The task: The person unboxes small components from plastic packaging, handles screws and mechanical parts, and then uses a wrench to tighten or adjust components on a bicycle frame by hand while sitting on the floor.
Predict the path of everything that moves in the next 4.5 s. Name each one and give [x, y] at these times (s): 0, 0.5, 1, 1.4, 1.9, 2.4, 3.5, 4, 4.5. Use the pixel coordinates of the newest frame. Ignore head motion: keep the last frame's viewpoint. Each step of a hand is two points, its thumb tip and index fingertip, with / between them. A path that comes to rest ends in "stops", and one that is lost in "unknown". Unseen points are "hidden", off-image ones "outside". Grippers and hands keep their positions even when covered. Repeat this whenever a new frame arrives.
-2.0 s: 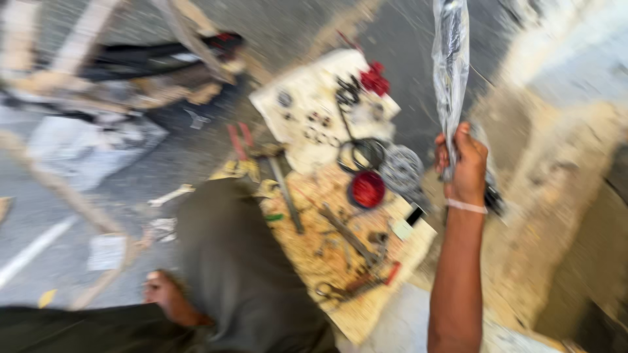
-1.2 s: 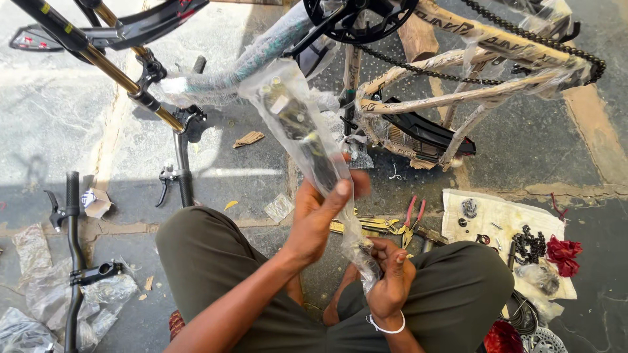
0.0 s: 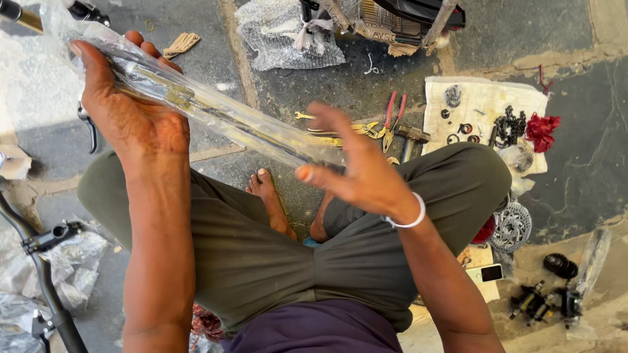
black kickstand in clear plastic sleeve: [196, 103] [192, 275] [285, 254] [288, 226] [276, 212] [294, 244] [320, 247] [320, 254] [325, 251]
thin metal hex key: hidden hidden hidden hidden hidden [356, 216] [383, 206] hidden hidden
left hand: [65, 54]/[105, 42] [47, 288]/[90, 256] [315, 253]/[312, 238] [330, 204]/[318, 196] [313, 188]/[299, 176] [343, 206]/[335, 191] [364, 226]/[348, 226] [371, 223]/[369, 222] [375, 231]/[373, 223]
right hand: [313, 176]/[324, 128] [327, 278]/[318, 253] [330, 220]/[315, 208] [313, 125]/[310, 109] [320, 132]/[321, 115] [377, 214]/[369, 192] [379, 208]/[374, 205] [384, 238]/[383, 223] [381, 222]/[368, 188]

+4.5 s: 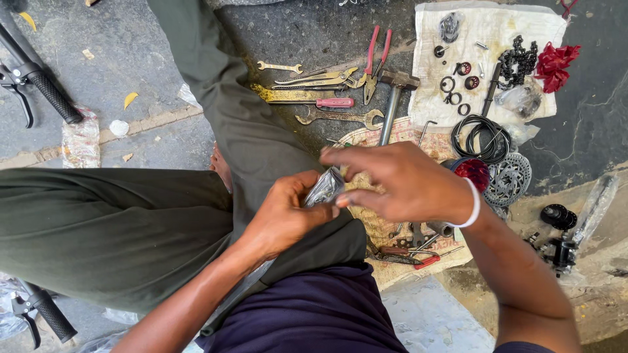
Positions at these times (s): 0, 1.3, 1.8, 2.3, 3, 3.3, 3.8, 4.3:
black kickstand in clear plastic sleeve: [283, 235] [258, 183] [261, 191] [290, 202] [301, 202] [297, 205] [310, 217] [314, 213]
thin metal hex key: hidden hidden hidden [371, 125] [396, 126] [402, 131] [401, 120] hidden
left hand: [341, 208]/[341, 195] [277, 132]/[292, 122] [321, 134]/[323, 110] [319, 140]/[334, 130] [351, 173]/[350, 160] [307, 133]/[364, 173] [345, 178]/[369, 165] [356, 182]/[362, 158]
right hand: [349, 199]/[331, 157] [277, 235]/[267, 216] [278, 227]/[274, 222] [363, 137]/[359, 138] [382, 140]/[376, 127] [386, 148]/[381, 130] [392, 140]/[385, 112] [370, 210]/[367, 132]

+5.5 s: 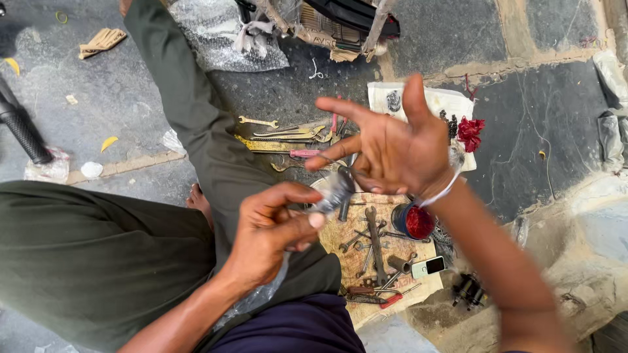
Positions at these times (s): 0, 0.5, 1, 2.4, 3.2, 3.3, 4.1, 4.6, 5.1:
black kickstand in clear plastic sleeve: [289, 240] [272, 239] [251, 228] [261, 252] [246, 233] [254, 234] [218, 140] [165, 165] [180, 219]
thin metal hex key: hidden [329, 202] [302, 192] [326, 208] [301, 195] [310, 194] [326, 229] hidden hidden
left hand: [318, 220]/[318, 202] [293, 218]/[289, 200] [269, 195]/[263, 177] [279, 231]/[278, 210] [259, 209]/[256, 190] [269, 209]/[266, 190] [293, 228]/[296, 209] [71, 76]/[63, 54] [54, 254]/[42, 235]
right hand: [421, 75]/[315, 100] [431, 198]/[365, 192] [399, 188]/[345, 173] [417, 228]/[367, 214] [402, 210]/[348, 189] [410, 187]/[342, 164] [382, 300]/[294, 157] [303, 191]/[268, 198] [341, 183]/[316, 164]

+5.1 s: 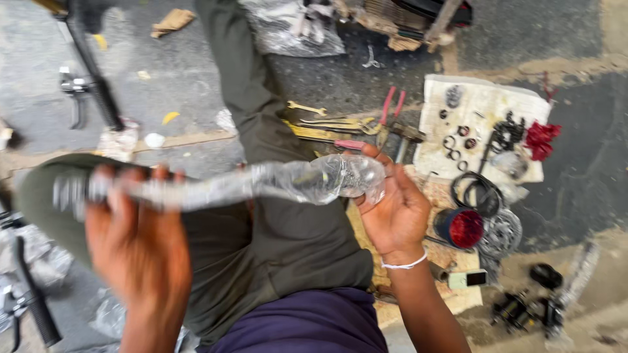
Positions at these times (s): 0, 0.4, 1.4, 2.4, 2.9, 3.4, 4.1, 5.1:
black kickstand in clear plastic sleeve: [231, 186] [351, 236] [265, 182] [276, 184] [261, 185] [286, 204] [308, 222] [316, 233]
left hand: [117, 200]/[108, 181] [166, 261]/[178, 249] [281, 189]/[304, 177] [295, 169]/[257, 108] [270, 124]/[283, 115] [320, 159]/[335, 153] [346, 173]/[361, 166] [360, 191]/[376, 176]
right hand: [396, 175]/[370, 151] [413, 172]/[430, 114] [324, 161]/[318, 140] [287, 178]/[291, 167] [319, 183]/[322, 150] [347, 140]/[344, 125] [374, 167]/[360, 65] [383, 183]/[357, 110]

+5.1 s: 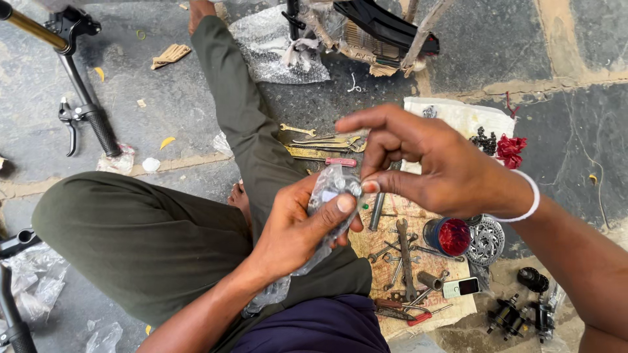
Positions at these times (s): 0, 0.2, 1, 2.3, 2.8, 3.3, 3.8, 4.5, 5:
black kickstand in clear plastic sleeve: [312, 238] [318, 235] [311, 237] [317, 225] [313, 234] [310, 238] [305, 235] [301, 228] [310, 219]
left hand: [349, 198]/[363, 186] [350, 198]/[363, 192] [340, 202]/[356, 196] [312, 174]/[312, 181] [304, 175]/[311, 187] [301, 183]/[304, 204] [298, 195]/[299, 181] [346, 218]/[333, 178] [348, 211]/[331, 173]
right hand: [368, 188]/[341, 128] [369, 175]/[361, 148] [367, 188]/[359, 181] [353, 173]/[346, 175] [352, 177]/[343, 182] [346, 186]/[336, 171] [360, 189]/[347, 171] [350, 190]/[352, 177] [359, 181]/[363, 176]

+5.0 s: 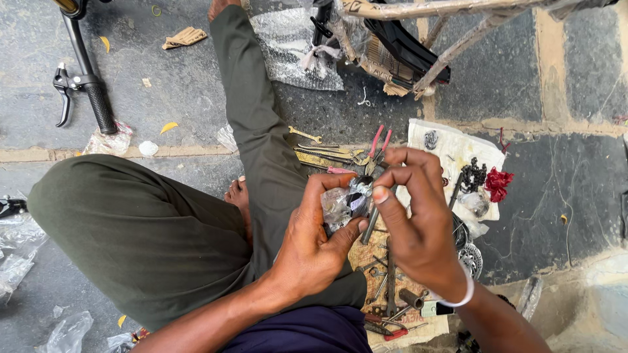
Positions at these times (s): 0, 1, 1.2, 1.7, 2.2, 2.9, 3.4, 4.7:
black kickstand in clear plastic sleeve: [324, 226] [314, 220] [316, 220] [341, 240] [352, 253] [342, 235] [258, 184] [317, 277]
left hand: [361, 220]/[348, 181] [345, 216]/[334, 173] [341, 215]/[329, 173] [370, 236]/[359, 214] [375, 258]/[370, 233] [392, 258]/[383, 196] [357, 196]/[349, 173] [341, 243]/[358, 224]
right hand: [379, 193]/[383, 189] [345, 197]/[351, 194] [348, 206]/[354, 204] [398, 214]/[403, 188] [415, 223]/[427, 205] [410, 199]/[417, 188] [365, 200]/[368, 190] [348, 229]/[346, 209]

